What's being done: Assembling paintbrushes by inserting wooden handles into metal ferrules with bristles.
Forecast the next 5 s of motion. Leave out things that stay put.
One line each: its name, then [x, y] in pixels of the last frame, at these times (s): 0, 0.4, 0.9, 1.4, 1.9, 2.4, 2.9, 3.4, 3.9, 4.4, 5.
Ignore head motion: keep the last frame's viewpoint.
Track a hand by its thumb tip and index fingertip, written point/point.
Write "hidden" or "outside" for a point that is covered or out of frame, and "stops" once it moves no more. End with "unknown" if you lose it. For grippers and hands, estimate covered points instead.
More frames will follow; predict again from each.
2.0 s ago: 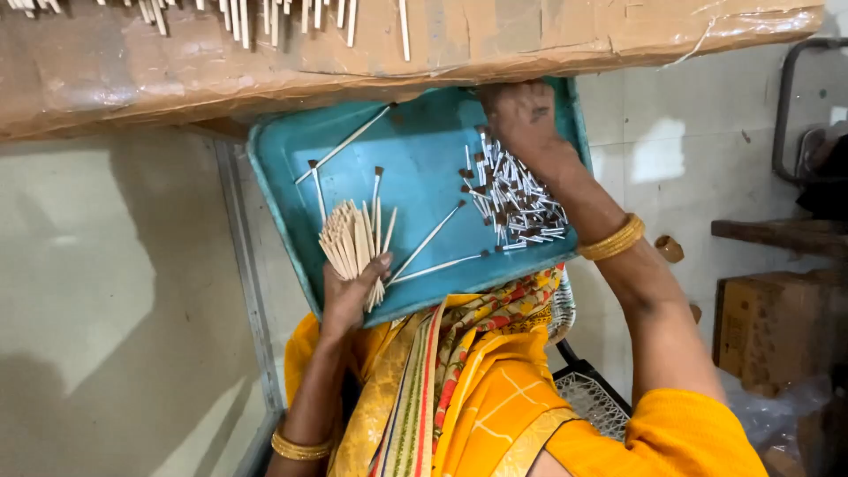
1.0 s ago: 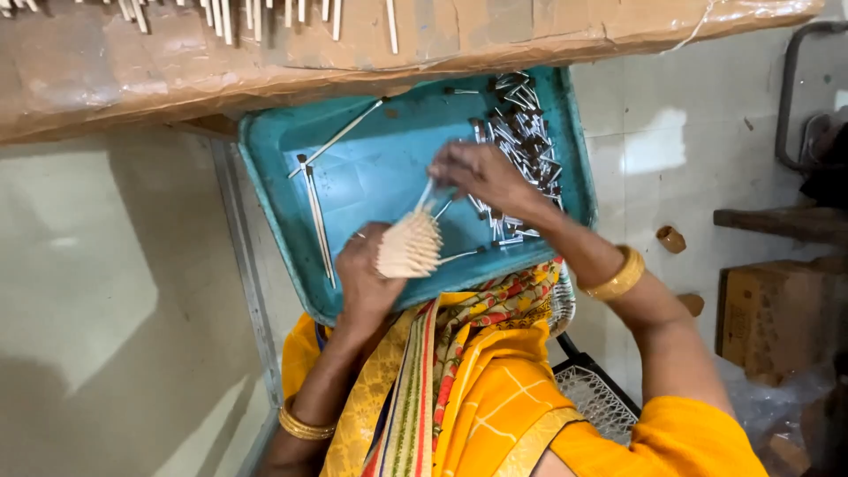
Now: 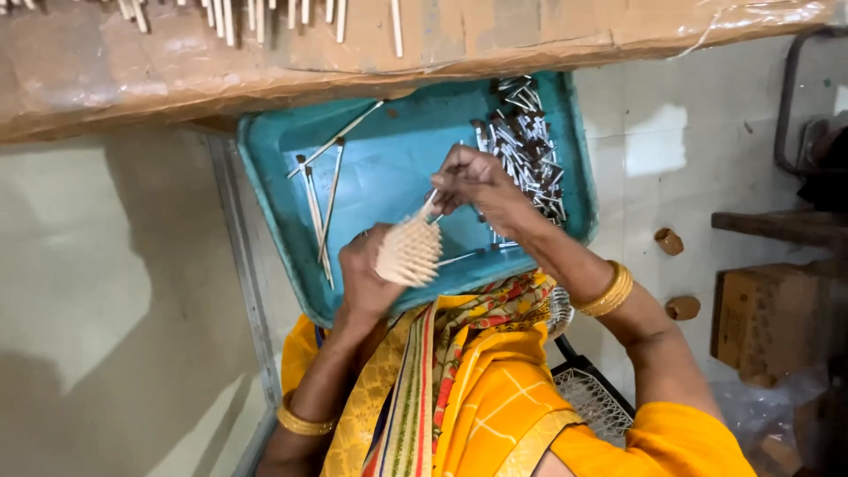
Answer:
bundle of wooden handles: [408, 253] [352, 237] [374, 218] [416, 249] [345, 229] [368, 222] [371, 236] [360, 218] [408, 235] [340, 235] [373, 220]
paintbrush with metal ferrule: [429, 204] [416, 217] stops
paintbrush with metal ferrule: hidden hidden hidden hidden hidden hidden hidden [449, 149] [433, 197] hidden hidden
left hand: [413, 251]/[406, 229] [386, 251]/[379, 243] [407, 231]/[405, 218] [422, 253]/[407, 234] [382, 238]/[374, 232] [401, 235]/[403, 224] [384, 245]/[379, 227] [399, 232]/[396, 216] [417, 235]/[411, 219] [377, 242]/[370, 236] [406, 231]/[409, 219]
right hand: [441, 174]/[448, 177] [507, 91]/[502, 66] [458, 154]/[455, 154] [443, 176]/[447, 182] [480, 92]/[470, 59] [454, 155]/[455, 158] [481, 119]/[482, 110] [457, 132]/[458, 130] [443, 171]/[444, 178] [477, 108]/[468, 66] [459, 150]/[458, 157]

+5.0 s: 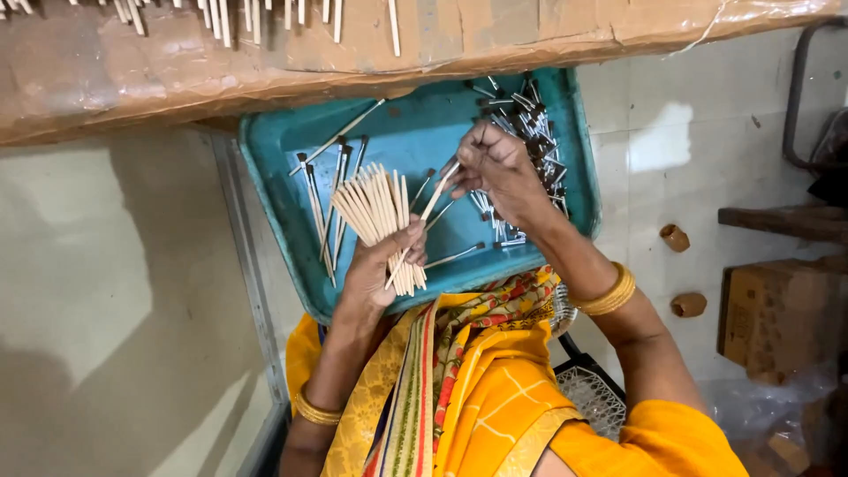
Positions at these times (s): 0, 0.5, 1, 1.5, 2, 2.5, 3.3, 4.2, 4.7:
bundle of wooden handles: [379, 220] [369, 233] [376, 226] [379, 229] [370, 227] [403, 235] [364, 220] [440, 251] [358, 225]
paintbrush with metal ferrule: [431, 205] [411, 200] hidden hidden hidden hidden hidden hidden hidden
paintbrush with metal ferrule: hidden hidden [440, 170] [444, 185] [432, 209] [425, 191] hidden hidden hidden
left hand: [412, 231]/[415, 218] [394, 245]/[388, 225] [414, 238]/[412, 225] [424, 243]/[411, 219] [413, 246]/[409, 232] [395, 241]/[393, 222] [403, 238]/[406, 222] [430, 256]/[432, 238] [383, 244]/[375, 230]
right hand: [465, 149]/[464, 155] [473, 124]/[468, 102] [450, 151]/[450, 154] [458, 165]/[455, 170] [458, 166]/[457, 172] [433, 169]/[437, 171] [458, 158]/[456, 161] [514, 110]/[521, 104] [502, 91]/[495, 76]

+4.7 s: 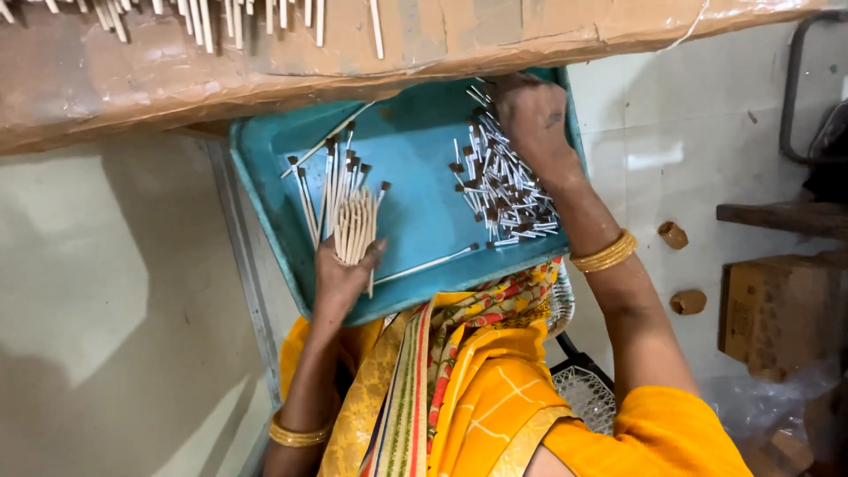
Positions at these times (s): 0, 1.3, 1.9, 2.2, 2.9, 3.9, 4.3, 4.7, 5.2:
bundle of wooden handles: [354, 229] [371, 224] [362, 241] [343, 233] [412, 250] [371, 233] [361, 233] [404, 264] [343, 234]
paintbrush with metal ferrule: hidden [423, 221] [399, 208] [399, 208] [399, 208] [399, 208] [399, 208] [399, 208] hidden
paintbrush with metal ferrule: hidden hidden hidden hidden hidden [439, 176] [421, 219] [418, 215] [416, 227]
left hand: [379, 248]/[371, 234] [409, 241]/[414, 231] [383, 254]/[376, 235] [381, 240]/[375, 232] [415, 250]/[408, 230] [400, 251]/[392, 238] [400, 246]/[399, 235] [413, 261]/[395, 248] [378, 244]/[368, 226]
right hand: [495, 92]/[488, 77] [459, 169]/[462, 169] [472, 113]/[470, 97] [464, 101]/[464, 88] [432, 172]/[437, 178] [446, 171]/[446, 172] [453, 167]/[452, 172] [431, 178]/[432, 184] [446, 121]/[446, 110]

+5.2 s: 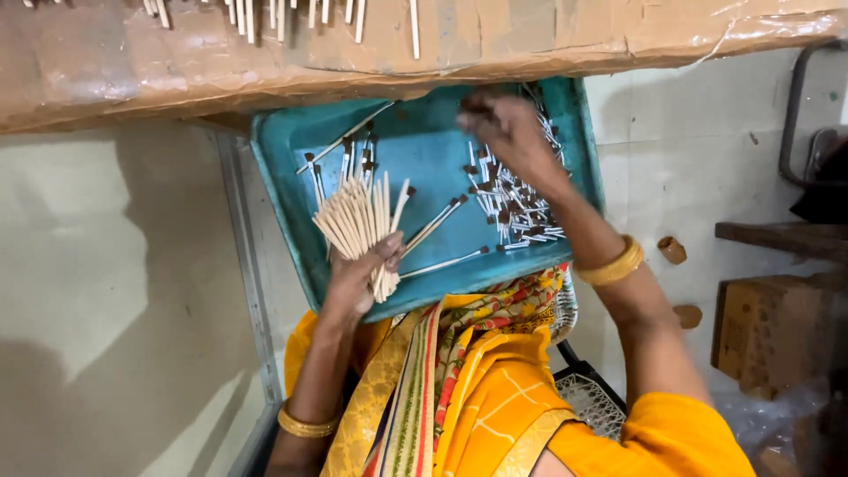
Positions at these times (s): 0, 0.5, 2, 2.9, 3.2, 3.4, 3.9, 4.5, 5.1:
bundle of wooden handles: [358, 229] [383, 228] [374, 232] [418, 262] [360, 246] [349, 243] [385, 227] [364, 245] [377, 231]
paintbrush with metal ferrule: hidden hidden hidden hidden hidden hidden [439, 217] [421, 225] hidden
left hand: [393, 240]/[382, 222] [420, 243]/[415, 231] [409, 236]/[403, 220] [425, 261]/[421, 239] [390, 253]/[380, 247] [379, 246]/[375, 240] [417, 240]/[424, 226] [393, 256]/[384, 246] [411, 238]/[417, 233]
right hand: [466, 122]/[467, 110] [452, 177]/[456, 178] [451, 123]/[455, 123] [451, 180]/[454, 186] [499, 118]/[499, 112] [504, 112]/[495, 95] [476, 162]/[476, 165] [494, 115]/[492, 110] [469, 164]/[469, 169]

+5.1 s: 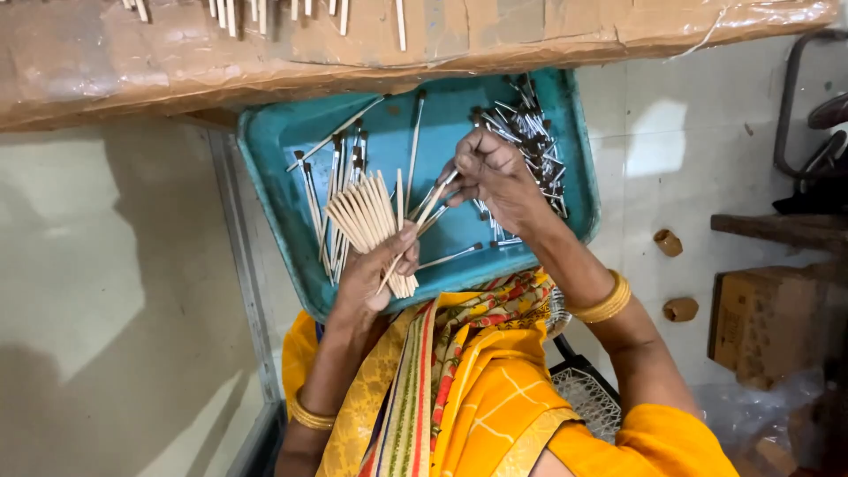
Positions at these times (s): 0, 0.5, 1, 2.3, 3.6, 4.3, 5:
bundle of wooden handles: [371, 225] [420, 254] [392, 210] [365, 244] [380, 236] [378, 222] [351, 237]
paintbrush with metal ferrule: [413, 151] [413, 151] [400, 138] [384, 136] stops
paintbrush with metal ferrule: hidden hidden hidden hidden hidden [430, 213] [413, 217]
left hand: [405, 232]/[412, 227] [428, 254]/[414, 237] [390, 235]/[383, 205] [389, 255]/[379, 237] [398, 251]/[392, 231] [413, 233]/[417, 220] [379, 249]/[377, 243]
right hand: [463, 156]/[463, 161] [457, 173]/[455, 184] [502, 96]/[506, 95] [502, 129]/[500, 122] [483, 128]/[479, 117] [466, 165]/[465, 169] [491, 110]/[494, 97]

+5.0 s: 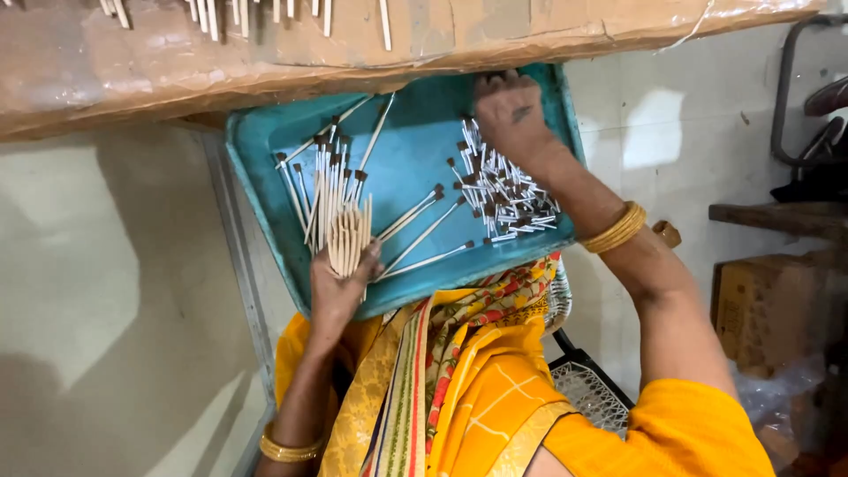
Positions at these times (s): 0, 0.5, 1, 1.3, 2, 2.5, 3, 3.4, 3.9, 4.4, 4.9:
bundle of wooden handles: [348, 240] [373, 226] [400, 254] [363, 239] [385, 232] [380, 229] [429, 259] [365, 237] [359, 235] [401, 250] [377, 235]
paintbrush with metal ferrule: hidden hidden hidden hidden [439, 215] [441, 215] [437, 214] [412, 221] hidden hidden hidden
left hand: [377, 251]/[375, 244] [408, 233]/[414, 220] [397, 262]/[396, 245] [382, 254]/[378, 242] [419, 239]/[424, 228] [418, 239]/[423, 227] [431, 255]/[420, 234] [387, 248]/[381, 244] [391, 239]/[396, 225] [400, 254]/[400, 236] [370, 258]/[368, 229]
right hand: [484, 108]/[487, 95] [464, 159]/[463, 164] [465, 173]/[461, 173] [485, 124]/[491, 109] [463, 167]/[461, 171] [472, 168]/[471, 174] [454, 182]/[453, 189] [482, 108]/[484, 88] [437, 166]/[439, 169] [433, 184]/[434, 192] [483, 106]/[476, 98]

